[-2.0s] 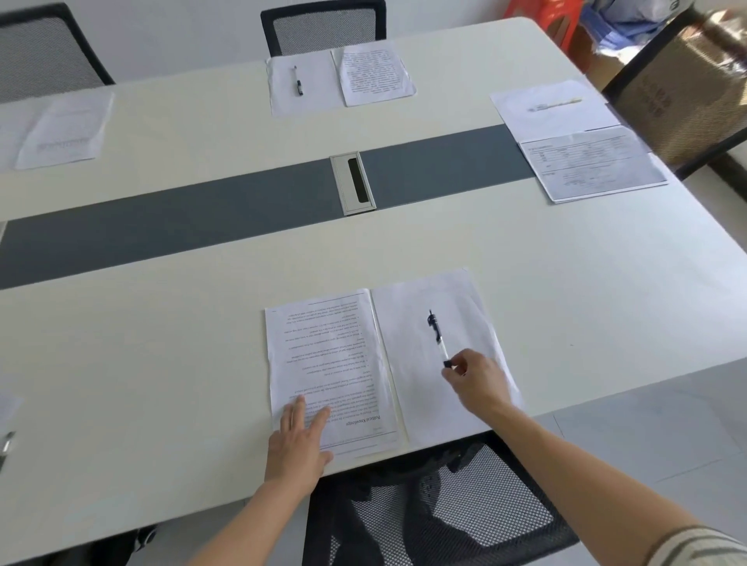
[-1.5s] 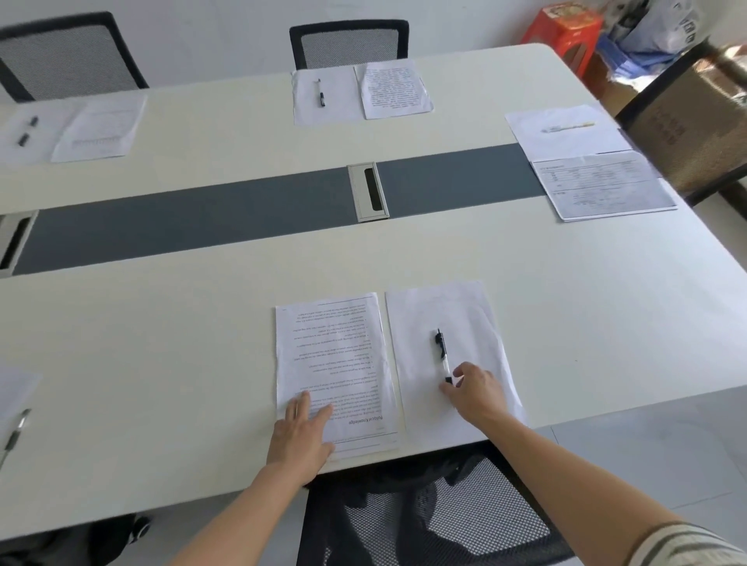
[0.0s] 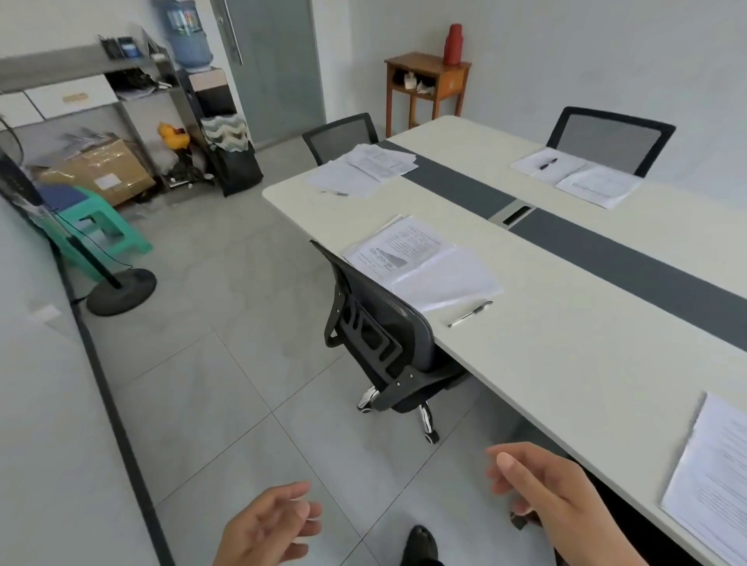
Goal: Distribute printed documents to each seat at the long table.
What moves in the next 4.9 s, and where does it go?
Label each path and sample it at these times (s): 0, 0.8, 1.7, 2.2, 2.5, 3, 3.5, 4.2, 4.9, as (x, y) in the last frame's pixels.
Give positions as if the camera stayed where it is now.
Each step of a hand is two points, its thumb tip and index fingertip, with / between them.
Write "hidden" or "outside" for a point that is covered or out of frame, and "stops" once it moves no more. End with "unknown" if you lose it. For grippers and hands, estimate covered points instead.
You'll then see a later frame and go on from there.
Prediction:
black-capped pen: (470, 314) (470, 314) (470, 314) (470, 314) (483, 312) (465, 263) (452, 238) stops
blank white sheet: (446, 279) (446, 279) (446, 279) (449, 292) (453, 293) (461, 292) (463, 294) (460, 273) (460, 273)
printed document stack with chart: (396, 250) (396, 250) (396, 250) (396, 250) (396, 250) (396, 250) (396, 250) (392, 262) (408, 233)
left hand: (309, 509)/(314, 498) (263, 279)/(272, 273) (366, 220)/(371, 219) (413, 264)/(426, 265) (413, 284)/(434, 283) (426, 283)/(442, 278) (422, 290)/(443, 280) (368, 256)/(380, 246) (383, 204)/(388, 200)
right hand: (497, 451)/(482, 459) (381, 245)/(378, 255) (416, 249)/(424, 253) (430, 293)/(443, 283) (471, 317)/(482, 322) (458, 289)/(467, 292) (445, 293)/(474, 293) (402, 245)/(405, 253) (414, 223)/(414, 216)

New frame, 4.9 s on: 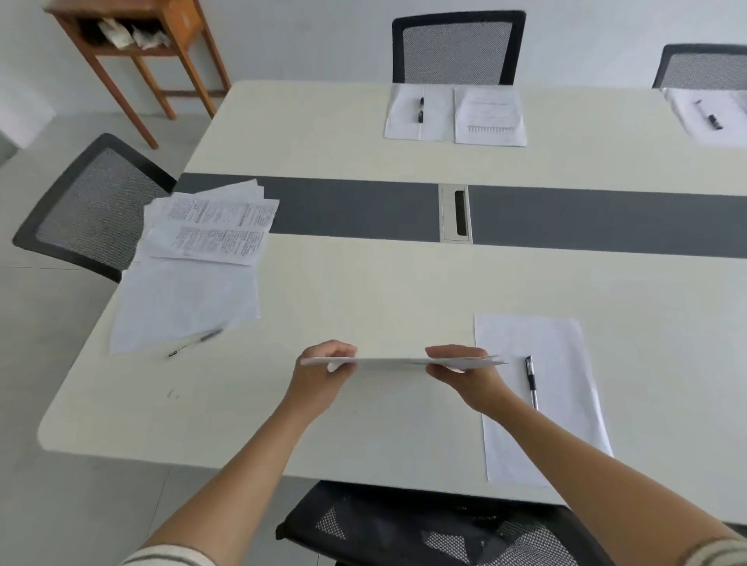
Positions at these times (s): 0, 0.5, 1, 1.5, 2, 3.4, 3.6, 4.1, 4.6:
blank white sheet: (542, 397) (542, 397) (542, 397) (522, 390) (520, 390) hidden hidden hidden hidden
printed document stack with chart: (399, 362) (405, 352) (398, 375) (393, 381) stops
left hand: (352, 365)/(359, 357) (334, 371)/(325, 349) (378, 418)/(376, 381) (386, 442)/(385, 389) (385, 443)/(384, 390) outside outside outside outside
right hand: (430, 369)/(425, 359) (441, 378)/(439, 384) (496, 392)/(505, 376) (484, 435)/(498, 390) (480, 438)/(494, 393) outside outside outside outside

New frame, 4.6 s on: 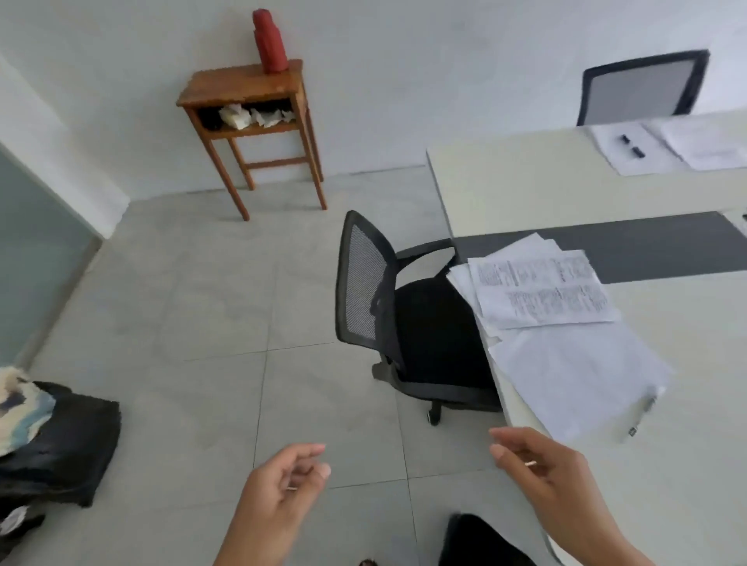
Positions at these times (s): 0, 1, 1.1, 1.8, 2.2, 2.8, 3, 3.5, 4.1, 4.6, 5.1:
two-column printed document stack: (537, 286) (537, 286) (537, 286) (542, 272) (594, 199) (561, 217) (557, 218) (554, 236) (530, 251) (524, 240) (524, 229)
left hand: (341, 484)/(334, 453) (489, 251)/(490, 250) (493, 244)/(492, 245) (534, 249)/(534, 248) (547, 177)/(557, 170) (534, 195)/(545, 188) (538, 184)/(544, 185) (505, 219)/(510, 223) (487, 253)/(492, 242) (478, 241)/(485, 231) (490, 238)/(497, 230)
right hand: (495, 457)/(489, 447) (560, 314)/(561, 311) (551, 303)/(558, 299) (510, 302)/(530, 284) (600, 217)/(613, 204) (559, 226)/(576, 212) (563, 217)/(575, 208) (546, 252)/(549, 247) (540, 266)/(545, 285) (526, 261)/(548, 252) (544, 261)/(567, 248)

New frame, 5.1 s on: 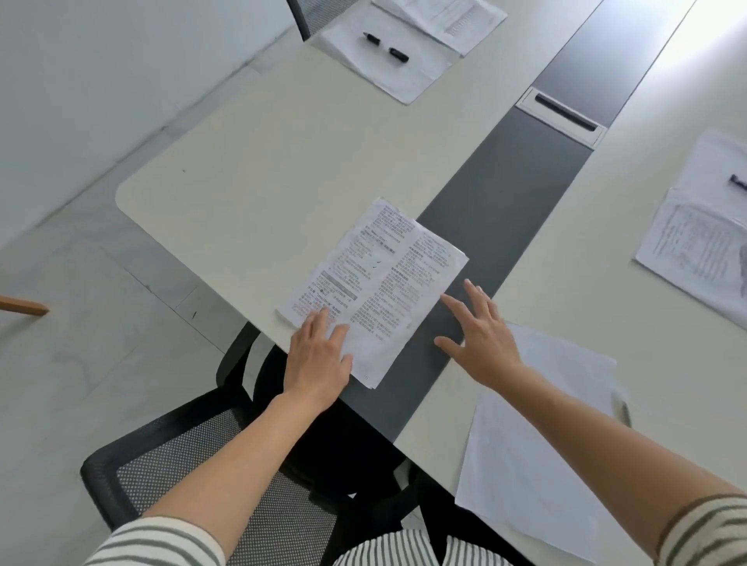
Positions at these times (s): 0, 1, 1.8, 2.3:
blank white sheet: (537, 443) (481, 372) stops
slim gray pen: (626, 414) (626, 414) (579, 401) (479, 371)
left hand: (350, 350)/(345, 321) (425, 437)/(434, 396) (400, 474)/(409, 426) (422, 433)/(432, 394)
right hand: (437, 336)/(445, 293) (461, 374)/(489, 339) (577, 403)/(582, 402) (473, 368)/(485, 379)

